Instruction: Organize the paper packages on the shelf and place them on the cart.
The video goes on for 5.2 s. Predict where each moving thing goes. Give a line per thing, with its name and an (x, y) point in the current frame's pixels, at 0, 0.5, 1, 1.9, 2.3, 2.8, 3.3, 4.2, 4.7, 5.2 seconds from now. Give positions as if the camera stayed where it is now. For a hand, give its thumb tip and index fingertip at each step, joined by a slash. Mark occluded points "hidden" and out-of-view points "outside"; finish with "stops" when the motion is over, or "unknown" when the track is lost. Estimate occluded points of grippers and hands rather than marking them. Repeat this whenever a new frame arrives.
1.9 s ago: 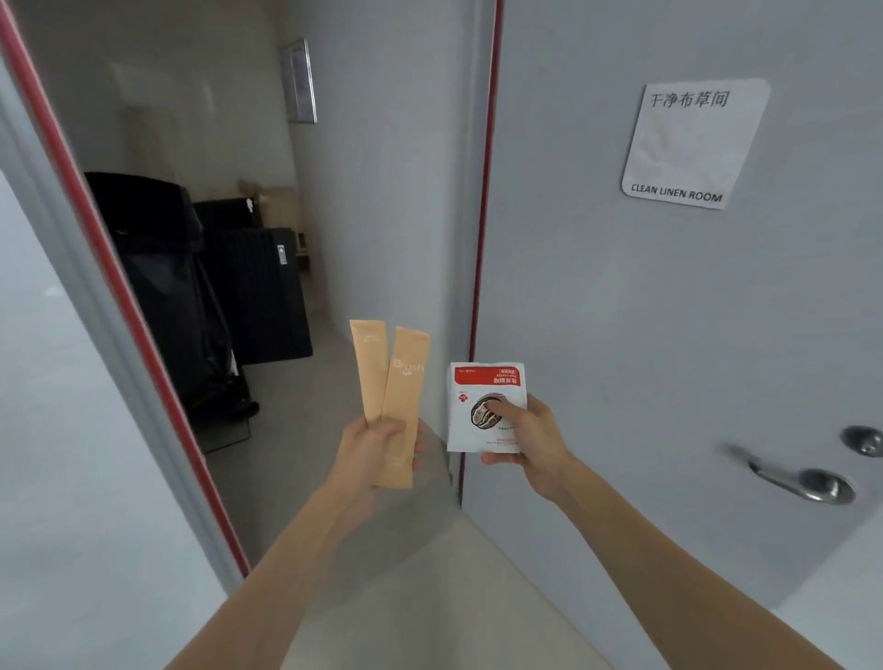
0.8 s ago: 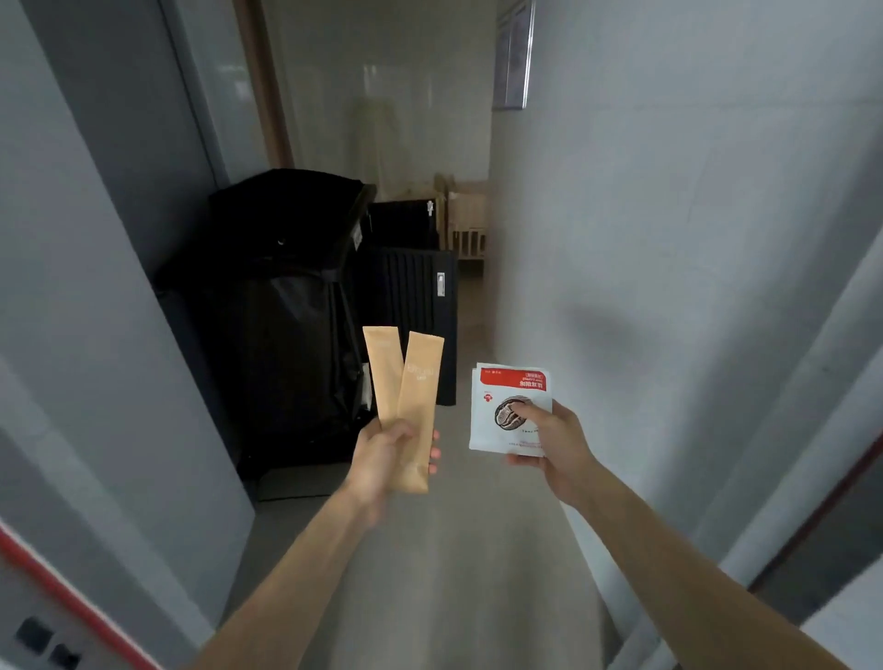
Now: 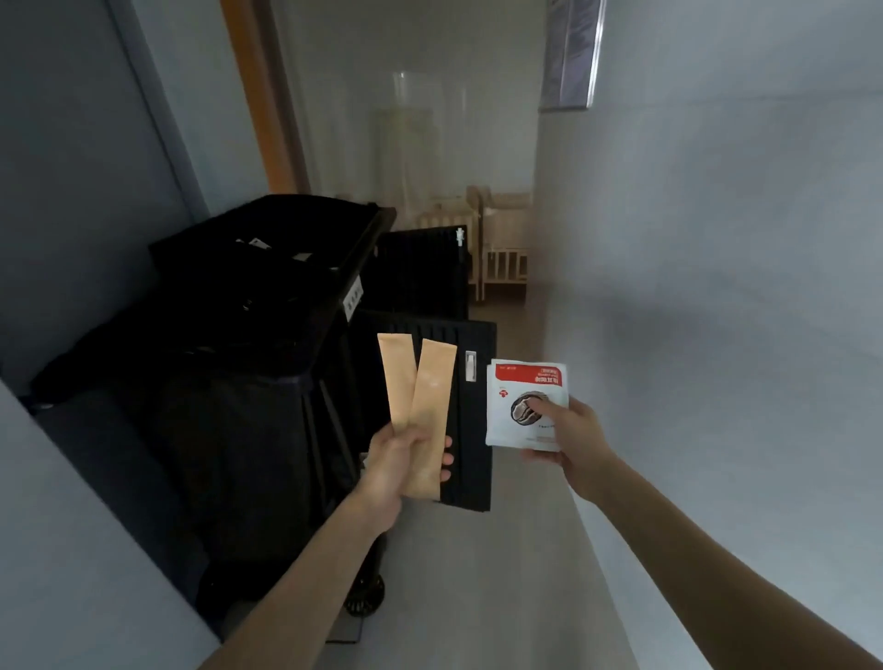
long narrow kraft paper packets: (419, 412) (418, 309) (425, 252) (395, 223) (381, 222) (331, 200) (262, 200) (253, 218) (259, 213) (268, 208)
red and white coffee sachets: (527, 405) (472, 302) (467, 246) (415, 226) (399, 233) (351, 211) (281, 213) (268, 236) stops
left hand: (430, 432)/(434, 421) (428, 319)/(428, 318) (434, 257)/(435, 256) (409, 228)/(398, 235) (392, 234)/(383, 239) (344, 211)/(331, 212) (273, 215)/(259, 217) (251, 230)/(250, 235) (263, 229)/(253, 225) (273, 218)/(267, 223)
right hand: (525, 400)/(526, 393) (471, 299)/(469, 302) (466, 244)/(466, 245) (413, 220)/(409, 230) (396, 228)/(396, 232) (347, 207)/(345, 209) (278, 211)/(276, 207) (269, 235)/(255, 225) (266, 213)/(259, 213) (264, 214)/(264, 221)

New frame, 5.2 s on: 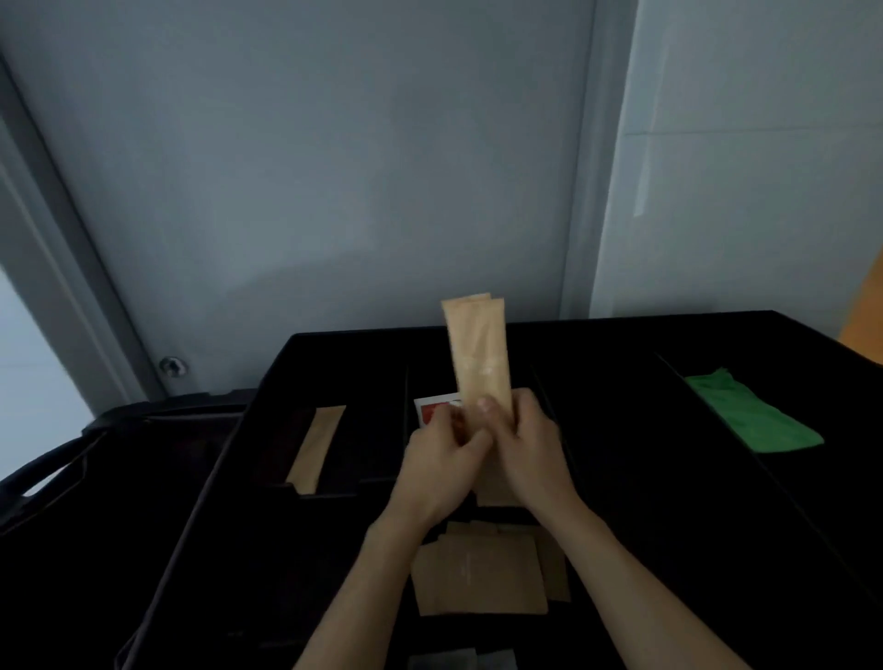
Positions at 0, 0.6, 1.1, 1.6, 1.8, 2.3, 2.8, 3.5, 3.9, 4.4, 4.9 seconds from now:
long narrow kraft paper packets: (483, 392) (504, 404) (424, 387) (347, 394) (338, 398) (320, 422) (322, 431) (316, 430) (315, 440) (315, 440) hidden
left hand: (490, 420)/(481, 418) (508, 444)/(504, 415) (428, 430)/(419, 410) (331, 420)/(318, 404) (310, 420)/(282, 390) (304, 451)/(307, 459) (314, 459)/(315, 465) (329, 480)/(334, 454) outside/(153, 618) unknown
right hand: (482, 398)/(487, 407) (501, 381)/(497, 402) (444, 396)/(443, 387) (331, 391)/(329, 384) (324, 404)/(319, 397) (315, 447)/(319, 454) (327, 443)/(326, 445) (329, 434)/(316, 431) (140, 581)/(115, 592) unknown

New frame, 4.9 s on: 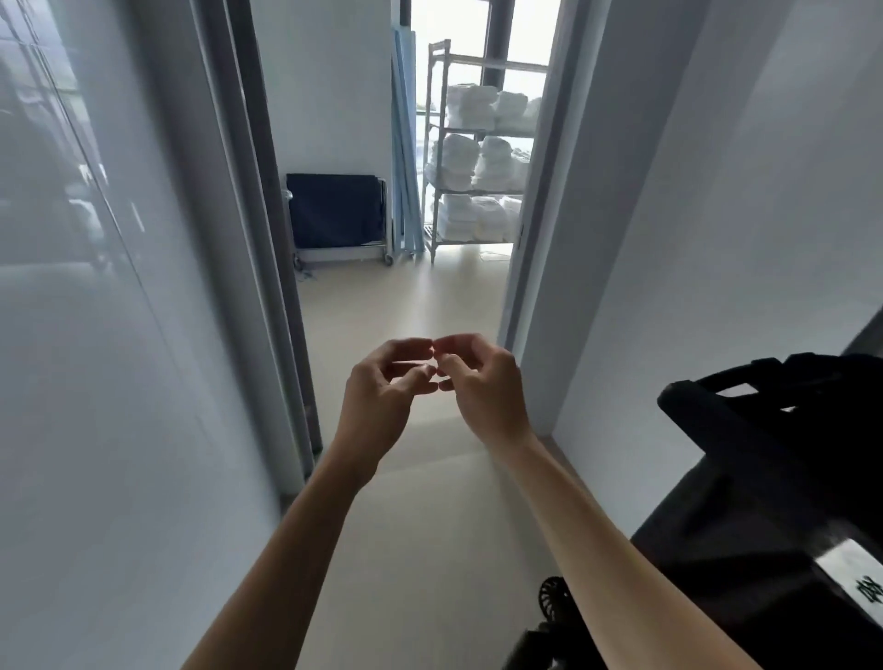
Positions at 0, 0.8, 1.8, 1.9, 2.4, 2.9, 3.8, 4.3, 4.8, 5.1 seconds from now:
left hand: (422, 368)/(435, 346) (379, 280)/(386, 274) (374, 202)/(379, 199) (382, 195)/(387, 193) (410, 172)/(414, 171) (433, 158)/(436, 155) (489, 147)/(492, 144) (511, 145)/(514, 143) (543, 152)/(546, 150) (565, 158)/(569, 160)
right hand: (448, 357)/(435, 348) (434, 287)/(428, 281) (405, 198)/(400, 194) (410, 195)/(406, 192) (435, 176)/(431, 173) (456, 165)/(453, 162) (509, 149)/(507, 147) (525, 150)/(524, 149) (555, 156)/(554, 154) (577, 165)/(576, 163)

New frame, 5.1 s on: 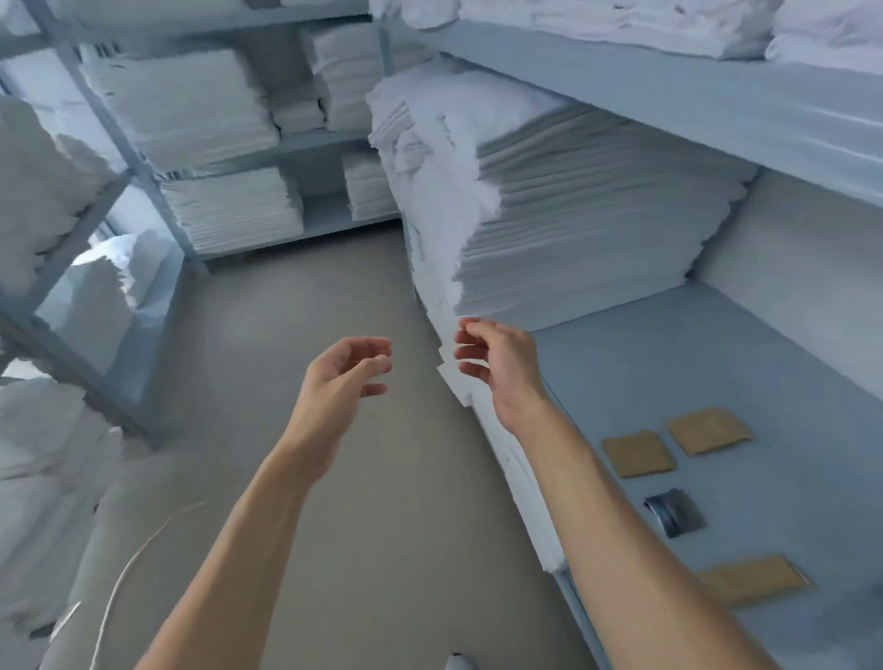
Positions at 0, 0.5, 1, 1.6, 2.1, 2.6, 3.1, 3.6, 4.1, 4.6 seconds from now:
stack of square kraft paper packets: (639, 453) (639, 453) (639, 453) (638, 453) (631, 448) (603, 426) (589, 416) (594, 415) (616, 431) (609, 417)
left hand: (385, 361)/(391, 346) (506, 313)/(516, 310) (567, 352)/(576, 356) (614, 432)/(615, 422) (612, 442)/(616, 444) (599, 425)/(599, 423) (584, 419)/(591, 410) (587, 414)/(597, 420) (619, 424)/(629, 428) (610, 414)/(621, 416)
right hand: (468, 330)/(455, 328) (586, 327)/(578, 322) (623, 382)/(617, 382) (604, 450)/(629, 457) (622, 454)/(610, 450) (634, 458)/(643, 460) (624, 457)/(664, 462) (668, 443)/(669, 440) (641, 427)/(651, 429) (669, 486)/(697, 508)

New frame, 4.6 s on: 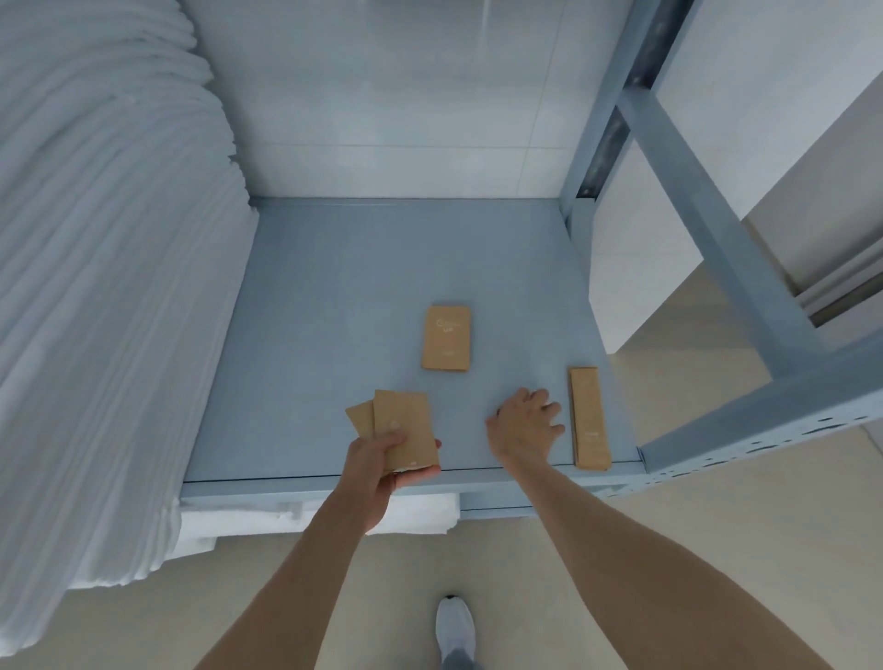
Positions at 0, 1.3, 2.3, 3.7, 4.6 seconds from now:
stack of square kraft paper packets: (399, 430) (730, 603) hidden outside outside
small blue-grey sachets: hidden (828, 628) hidden outside outside
left hand: (409, 437)/(414, 422) (728, 627)/(774, 619) unknown
right hand: (495, 416)/(523, 405) (830, 647)/(847, 592) unknown

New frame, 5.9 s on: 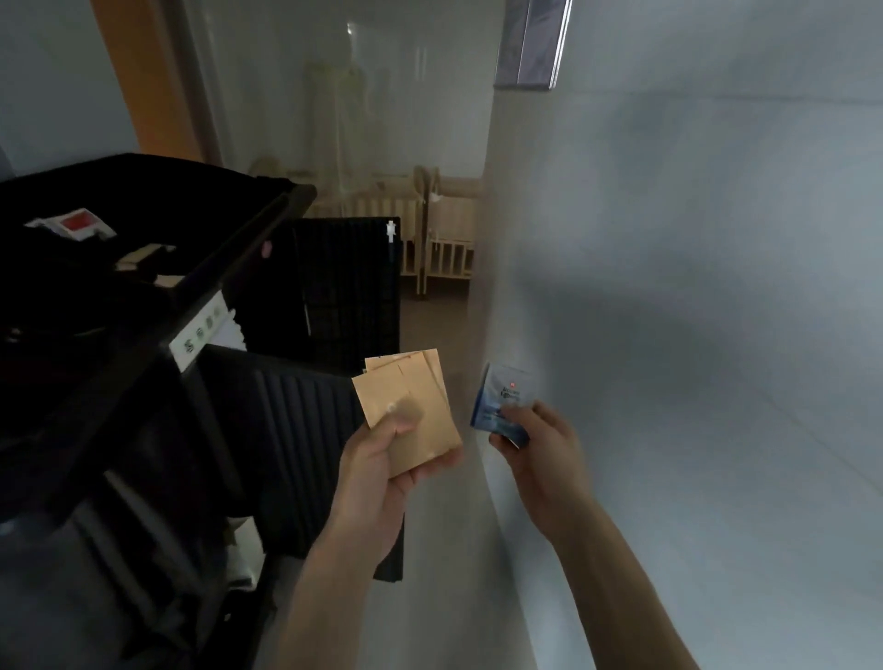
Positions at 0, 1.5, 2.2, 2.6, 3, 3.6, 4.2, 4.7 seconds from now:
stack of square kraft paper packets: (408, 412) (265, 250) (198, 218) (172, 226) (159, 226) (147, 223) (149, 222) (128, 235)
small blue-grey sachets: (504, 403) (288, 225) (214, 195) (191, 223) (199, 253) (196, 257) stops
left hand: (416, 419)/(420, 392) (272, 251)/(265, 248) (207, 219)/(196, 217) (181, 228)/(170, 226) (167, 227)/(157, 224) (159, 223)/(145, 225) (160, 226)/(147, 219) (127, 239)/(125, 238)
right hand: (500, 414)/(500, 409) (292, 236)/(286, 231) (214, 201)/(210, 200) (195, 225)/(195, 233) (199, 253)/(205, 258) (198, 260)/(184, 257) (146, 204)/(154, 226) (133, 222)/(129, 229)

